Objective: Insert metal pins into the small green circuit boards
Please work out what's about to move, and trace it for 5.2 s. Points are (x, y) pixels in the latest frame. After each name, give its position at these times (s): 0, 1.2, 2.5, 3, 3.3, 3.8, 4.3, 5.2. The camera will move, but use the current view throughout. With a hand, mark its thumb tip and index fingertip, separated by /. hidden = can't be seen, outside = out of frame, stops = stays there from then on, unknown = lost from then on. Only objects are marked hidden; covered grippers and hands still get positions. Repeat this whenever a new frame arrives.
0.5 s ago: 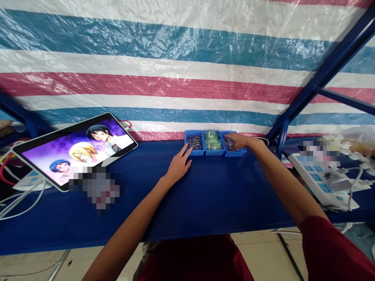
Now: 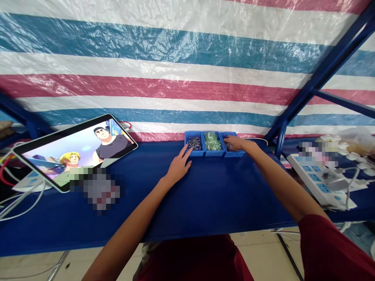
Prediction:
bunch of clear parts bags: (229, 145) (212, 163) (223, 173) stops
bunch of bagged green circuit boards: (212, 141) (212, 141) (210, 143) (210, 142) (213, 139) (209, 162) (208, 168) (209, 171)
left hand: (190, 161)/(192, 148) (190, 159)/(191, 147) (188, 157)/(192, 155) (184, 157)/(187, 151) (184, 158)/(187, 151) (185, 156)/(186, 148) (196, 165)/(199, 159) (201, 178)/(205, 164)
right hand: (229, 151)/(222, 144) (214, 159)/(208, 158) (212, 150)/(204, 139) (211, 149)/(205, 141) (214, 141)/(210, 134) (209, 162)/(210, 155) (218, 154)/(217, 148) (231, 144)/(229, 144)

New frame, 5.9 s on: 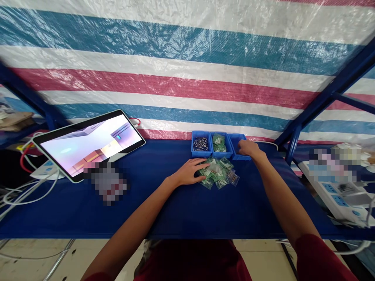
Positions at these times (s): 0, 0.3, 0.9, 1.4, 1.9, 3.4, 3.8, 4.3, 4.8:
bunch of bagged green circuit boards: (219, 143) (219, 143) (219, 143) (219, 143) (217, 144) (217, 161) (219, 167) (218, 168) (216, 166)
left hand: (206, 178)/(211, 165) (206, 178)/(211, 165) (207, 178)/(210, 164) (206, 177)/(210, 164) (193, 156)/(195, 148) (194, 156)/(198, 149) (211, 177)/(215, 162) (213, 179)/(218, 162) (207, 179)/(213, 167)
right hand: (240, 152)/(238, 148) (240, 150)/(238, 150) (237, 146)/(237, 146) (234, 150)/(232, 150) (221, 151)/(213, 139) (220, 164)/(214, 153) (221, 175)/(223, 155) (223, 179)/(220, 161) (224, 178)/(222, 161)

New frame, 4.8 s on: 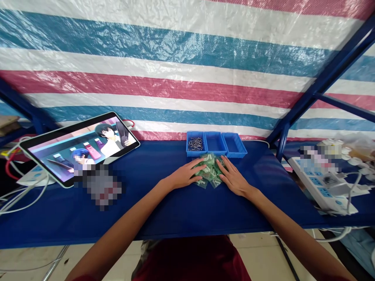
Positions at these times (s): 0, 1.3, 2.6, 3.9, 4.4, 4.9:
blue plastic bin: (196, 144) (196, 144) (224, 146) (225, 146) (221, 141) (215, 138)
heap of metal pins: (196, 144) (196, 144) (221, 154) (221, 170) stops
left hand: (202, 178)/(208, 166) (188, 147)/(185, 151) (222, 183)/(230, 168) (222, 185)/(225, 166) (213, 157)/(211, 148) (206, 145)/(206, 142)
right hand: (219, 176)/(216, 160) (209, 141)/(208, 139) (234, 158)/(231, 146) (233, 162)/(230, 148) (232, 156)/(236, 141) (229, 155)/(234, 138)

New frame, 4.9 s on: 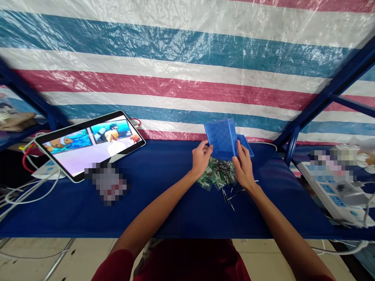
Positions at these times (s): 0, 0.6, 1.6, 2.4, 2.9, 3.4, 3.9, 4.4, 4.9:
blue plastic bin: (221, 139) (198, 142) (202, 144) stops
left hand: (211, 146)/(211, 143) (190, 143)/(190, 143) (205, 165)/(207, 164) (213, 187)/(217, 166) (215, 196)/(219, 168) unknown
right hand: (235, 157)/(240, 140) (240, 186)/(245, 173) (229, 179)/(234, 167) (231, 184)/(236, 162) (226, 193)/(227, 168) (226, 192)/(228, 169) unknown

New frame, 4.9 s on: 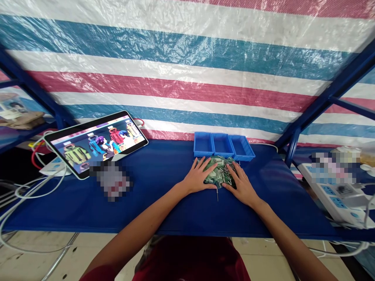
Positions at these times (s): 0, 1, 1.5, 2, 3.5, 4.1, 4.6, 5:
heap of metal pins: (225, 174) (225, 174) (224, 173) (225, 175) (231, 180) stops
right hand: (224, 183)/(227, 164) (226, 189)/(227, 170) (224, 185)/(224, 165) (229, 181)/(228, 164) (222, 156)/(223, 159) (221, 159)/(220, 160) (219, 159)/(218, 160) (218, 160)/(217, 162)

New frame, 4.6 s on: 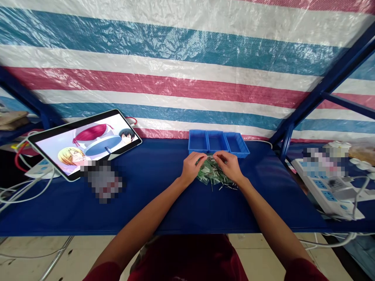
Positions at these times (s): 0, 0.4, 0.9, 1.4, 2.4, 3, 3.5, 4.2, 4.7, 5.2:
single metal pin: hidden hidden hidden hidden hidden hidden hidden hidden (206, 156) (196, 141)
left hand: (206, 158)/(207, 158) (206, 158)/(207, 159) (205, 157)/(206, 158) (206, 158)/(206, 156) (206, 159)/(208, 157) (206, 160)/(210, 158) (207, 160)/(208, 159) (204, 158)/(206, 154) (205, 158)/(206, 160) (199, 144)/(198, 142)

